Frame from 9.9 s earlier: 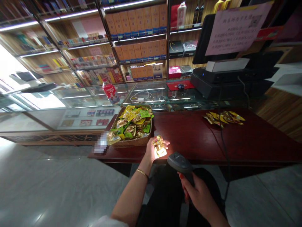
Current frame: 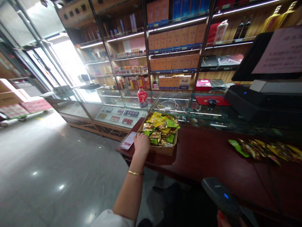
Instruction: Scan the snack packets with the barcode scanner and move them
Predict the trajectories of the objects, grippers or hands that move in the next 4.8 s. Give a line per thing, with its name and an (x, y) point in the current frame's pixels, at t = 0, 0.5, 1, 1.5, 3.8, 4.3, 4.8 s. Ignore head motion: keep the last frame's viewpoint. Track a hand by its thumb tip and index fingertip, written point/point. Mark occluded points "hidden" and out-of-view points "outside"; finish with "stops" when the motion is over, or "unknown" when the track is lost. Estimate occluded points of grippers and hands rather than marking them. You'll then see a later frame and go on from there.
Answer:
black barcode scanner: hidden hidden hidden (217, 188) hidden hidden (225, 194)
yellow snack packet: (140, 135) (179, 139) (190, 154) (190, 152) (245, 148) stops
green snack packet: (147, 133) (147, 133) (147, 133) (147, 133) hidden (149, 133) (179, 141)
left hand: (147, 140)/(149, 142) (174, 141)/(176, 139) (187, 152)/(184, 145) (189, 152)/(184, 143) (152, 129)/(151, 127) (147, 137)/(146, 129) (177, 139)/(176, 135)

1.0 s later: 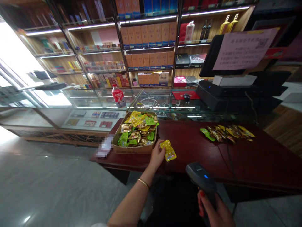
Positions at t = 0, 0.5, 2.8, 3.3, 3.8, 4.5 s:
black barcode scanner: hidden (192, 176) hidden hidden (197, 181) (188, 177)
yellow snack packet: (168, 150) (168, 148) (211, 135) stops
green snack packet: (124, 139) (124, 139) hidden (126, 136) (154, 140) (168, 146)
left hand: (166, 148)/(164, 142) (167, 148)/(163, 139) (130, 132)/(128, 129) (126, 140)/(124, 132) (154, 138)/(154, 134) (168, 146)/(168, 144)

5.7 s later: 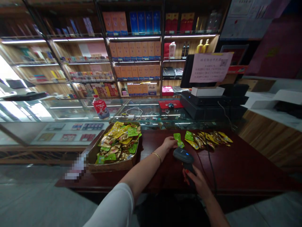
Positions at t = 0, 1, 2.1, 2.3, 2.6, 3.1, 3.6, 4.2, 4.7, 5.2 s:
black barcode scanner: (184, 158) (183, 159) (178, 160) (178, 161) (179, 161) (177, 161) (175, 163) (175, 163) (181, 160) (184, 160)
green snack packet: (110, 158) (109, 156) (102, 154) (102, 154) (100, 153) (154, 150) (151, 146) (150, 146) (176, 143) (185, 143)
left hand: (180, 139)/(179, 139) (111, 157)/(113, 156) (103, 149)/(103, 150) (102, 147)/(103, 149) (101, 149)/(101, 146) (156, 150)/(153, 144) (150, 145)/(151, 143) (152, 148)/(150, 142) (176, 143)/(174, 142) (187, 138)/(185, 138)
right hand: (187, 170)/(185, 172) (182, 172)/(183, 173) (179, 174)/(180, 176) (179, 174)/(180, 177) (180, 175)/(181, 179) (176, 174)/(178, 174) (177, 176)/(178, 181) (178, 174)/(177, 177) (183, 172)/(181, 176) (185, 172)/(183, 174)

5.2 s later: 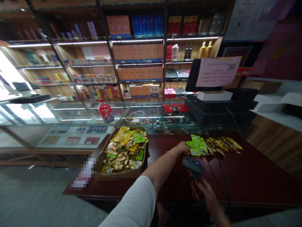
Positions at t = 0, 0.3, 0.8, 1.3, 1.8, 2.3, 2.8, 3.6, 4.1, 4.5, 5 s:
black barcode scanner: (193, 167) (193, 170) (191, 169) (190, 168) (190, 170) (187, 170) (187, 170) (184, 169) (184, 169) (183, 170) (179, 175)
gold snack packet: hidden hidden (125, 157) (152, 156) (160, 161) (160, 165) (160, 163) (161, 163) (163, 165) (161, 165) (160, 164)
left hand: (195, 144)/(192, 143) (157, 149)/(159, 143) (127, 161)/(128, 151) (148, 158)/(150, 158) (158, 169)/(162, 167) (156, 173)/(158, 164) (155, 171)/(158, 161) (156, 170)/(158, 161) (157, 169)/(160, 162) (155, 165)/(157, 160) (155, 163)/(158, 163)
right hand: (196, 180)/(193, 182) (195, 182)/(193, 188) (193, 182)/(193, 190) (193, 182)/(191, 187) (191, 184)/(191, 188) (191, 183)/(185, 179) (191, 183)/(185, 180) (189, 182)/(184, 179) (188, 182)/(186, 183) (188, 182)/(184, 181) (183, 190)/(181, 188)

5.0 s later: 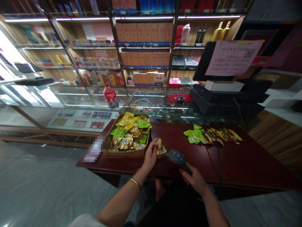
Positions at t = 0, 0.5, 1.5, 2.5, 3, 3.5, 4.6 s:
black barcode scanner: (177, 158) (178, 157) (194, 153) (193, 152) (190, 151) hidden (205, 152)
gold snack packet: (160, 148) (162, 149) (199, 137) (198, 137) (198, 137) (198, 137) hidden
green snack packet: (118, 133) (118, 133) (118, 133) (123, 132) (155, 144) (162, 149) (192, 138)
left hand: (156, 146)/(158, 146) (157, 147)/(160, 145) (197, 136)/(196, 132) (124, 138)/(119, 129) (150, 147)/(149, 141) (159, 153)/(161, 146) (188, 140)/(190, 136)
right hand: (180, 170)/(178, 169) (182, 168)/(182, 171) (196, 161)/(193, 166) (194, 163)/(193, 168) (192, 162)/(191, 165) unknown

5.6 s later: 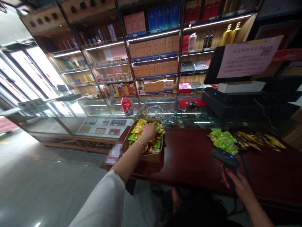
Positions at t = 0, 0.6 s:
black barcode scanner: (226, 160) (219, 157)
green snack packet: (156, 127) (168, 138)
left hand: (158, 129)/(155, 124) (167, 144)/(169, 131)
right hand: (225, 168)/(221, 167) (219, 168)/(217, 169)

